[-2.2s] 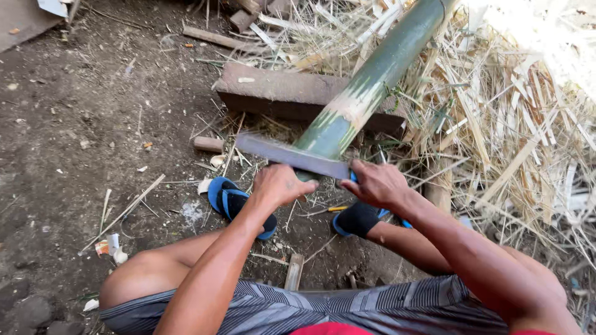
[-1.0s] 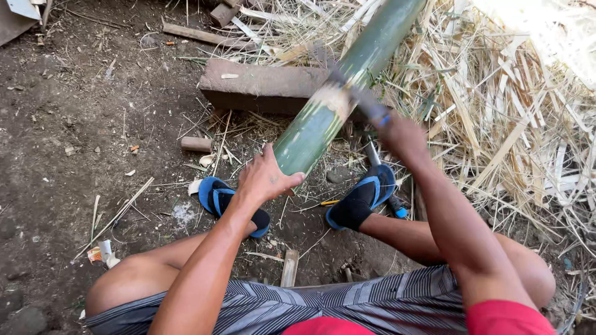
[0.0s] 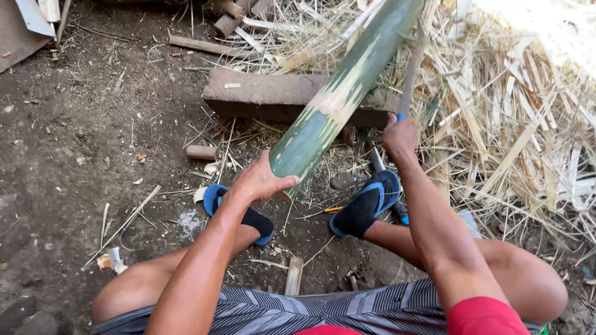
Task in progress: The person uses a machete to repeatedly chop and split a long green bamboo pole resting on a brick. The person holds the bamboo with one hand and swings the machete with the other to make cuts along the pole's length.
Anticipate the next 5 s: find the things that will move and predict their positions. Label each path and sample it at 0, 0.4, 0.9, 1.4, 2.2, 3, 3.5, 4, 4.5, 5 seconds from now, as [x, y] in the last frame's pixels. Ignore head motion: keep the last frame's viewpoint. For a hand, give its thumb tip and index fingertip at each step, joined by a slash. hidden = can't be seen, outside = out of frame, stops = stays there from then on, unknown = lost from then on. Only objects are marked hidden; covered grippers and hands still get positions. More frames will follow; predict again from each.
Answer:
long green bamboo pole: [346, 86] [340, 67] [327, 68] [314, 75] [290, 121] [249, 138] stops
machete with blue handle: [409, 86] [334, 102] [353, 81] [342, 86] [297, 103] [299, 80] [299, 68] [311, 49] [286, 67] [296, 81]
left hand: [296, 183]/[268, 151] [317, 141]/[287, 94] [317, 124]/[289, 71] [311, 123]/[282, 82] [286, 166]/[261, 120] [238, 191]/[198, 155] [240, 191]/[197, 153] stops
right hand: [388, 115]/[396, 130] [348, 144]/[363, 143] [348, 126]/[365, 126] [341, 131]/[358, 133] [322, 148]/[331, 141] [311, 114]/[310, 115] [311, 98]/[311, 103] [310, 87]/[314, 94] [306, 100]/[307, 107] [313, 93]/[317, 100]

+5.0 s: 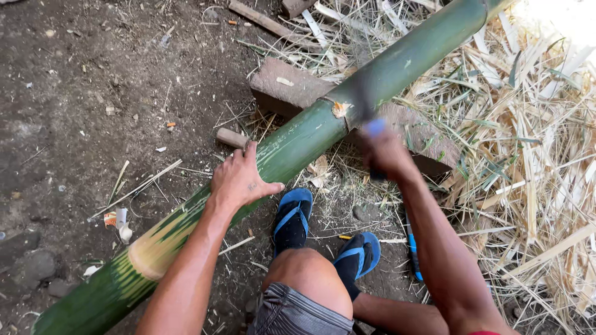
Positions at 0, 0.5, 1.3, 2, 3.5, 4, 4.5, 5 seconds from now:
machete with blue handle: [367, 98] [375, 83] [368, 82] [361, 135] [337, 145] [404, 117] [343, 151] [428, 128]
left hand: [278, 189]/[247, 140] [278, 188]/[247, 138] [280, 188]/[251, 141] [291, 193]/[263, 143] [284, 188]/[253, 139] [289, 188]/[260, 140] [289, 185]/[260, 139] [289, 190]/[260, 141]
right hand: [380, 115]/[381, 123] [376, 122]/[375, 127] [369, 139]/[373, 141] [376, 179]/[391, 185] [365, 177]/[380, 182] [400, 154]/[410, 168] [373, 179]/[390, 179] [411, 161]/[413, 177]

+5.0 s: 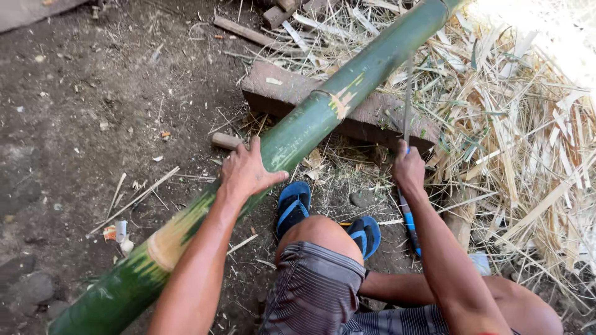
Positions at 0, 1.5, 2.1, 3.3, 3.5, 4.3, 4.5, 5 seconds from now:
long green bamboo pole: [296, 135] [290, 152] [290, 155] [298, 130] [300, 145] [296, 131] [287, 139] [283, 144]
machete with blue handle: [408, 107] [334, 145] [315, 150] [356, 117] [354, 116] [307, 152] [342, 121] [329, 134]
left hand: [285, 178]/[252, 135] [289, 184]/[255, 142] [294, 185]/[259, 143] [279, 170]/[254, 136] [277, 158]/[270, 151] [284, 185]/[252, 138] stops
right hand: [397, 140]/[400, 155] [368, 172]/[385, 170] [355, 170]/[375, 167] [366, 158]/[384, 157] [366, 159]/[384, 158] [349, 176]/[369, 172] [362, 152]/[377, 159] [359, 164]/[376, 161]

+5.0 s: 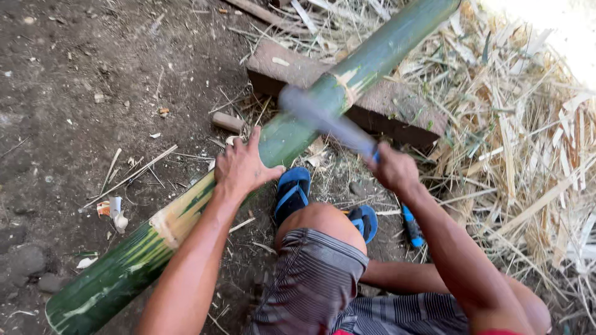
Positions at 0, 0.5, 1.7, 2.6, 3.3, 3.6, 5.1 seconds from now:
long green bamboo pole: [289, 135] [291, 134] [307, 134] [307, 135] [309, 135] [303, 143] [311, 117]
machete with blue handle: [335, 127] [333, 123] [402, 103] [372, 112] [395, 103] [350, 132] [319, 146]
left hand: [283, 175]/[253, 127] [279, 172]/[251, 127] [289, 176]/[257, 135] [294, 180]/[259, 136] [294, 181]/[260, 139] [295, 183]/[260, 140] [282, 169]/[258, 123]
right hand: [364, 159]/[381, 157] [360, 156]/[374, 158] [402, 133]/[410, 143] [391, 146]/[400, 155] [405, 131]/[412, 144] [385, 154]/[404, 159] [358, 167]/[374, 167]

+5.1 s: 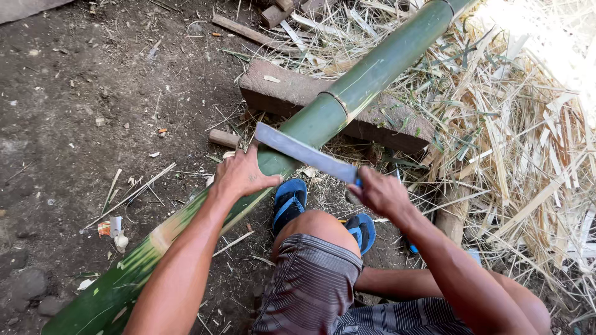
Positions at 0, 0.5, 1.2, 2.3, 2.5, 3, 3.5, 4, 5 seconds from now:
long green bamboo pole: [303, 128] [291, 140] [293, 138] [294, 135] [297, 136] [302, 145] [303, 142] [296, 149] [305, 143]
machete with blue handle: [312, 156] [333, 131] [361, 115] [352, 121] [362, 121] [367, 120] [345, 137] [331, 143] [379, 113]
left hand: [277, 181]/[252, 137] [279, 180]/[249, 135] [278, 178]/[250, 137] [277, 177]/[249, 136] [275, 176]/[248, 137] [283, 185]/[259, 141] [282, 183]/[262, 142] [286, 186]/[261, 145] [289, 190]/[261, 145]
right hand: [352, 175]/[367, 173] [359, 165]/[375, 168] [370, 150]/[383, 157] [364, 155]/[375, 158] [375, 157]/[387, 165] [381, 159]/[395, 165] [363, 174]/[374, 176] [367, 178]/[381, 180] [386, 152]/[397, 162]

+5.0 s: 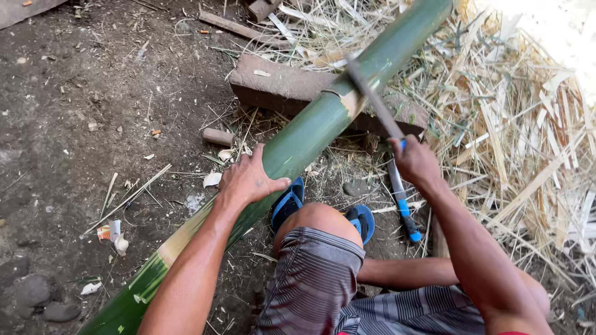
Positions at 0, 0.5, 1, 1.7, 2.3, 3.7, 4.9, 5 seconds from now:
long green bamboo pole: [303, 138] [303, 139] [296, 130] [299, 133] [304, 123] [291, 130] [298, 139] [300, 137]
machete with blue handle: [377, 104] [388, 102] [357, 108] [394, 95] [308, 150] [335, 120] [352, 118] [346, 126]
left hand: [288, 185]/[259, 141] [279, 173]/[264, 147] [277, 178]/[250, 132] [286, 179]/[255, 131] [283, 175]/[252, 127] [278, 168]/[254, 128] [286, 175]/[258, 136] [287, 175]/[258, 135]
right hand: [386, 143]/[398, 153] [405, 135]/[414, 148] [373, 155]/[384, 157] [393, 128]/[403, 138] [353, 175]/[369, 170] [351, 159]/[364, 159] [370, 164]/[381, 167] [365, 168]/[379, 168]

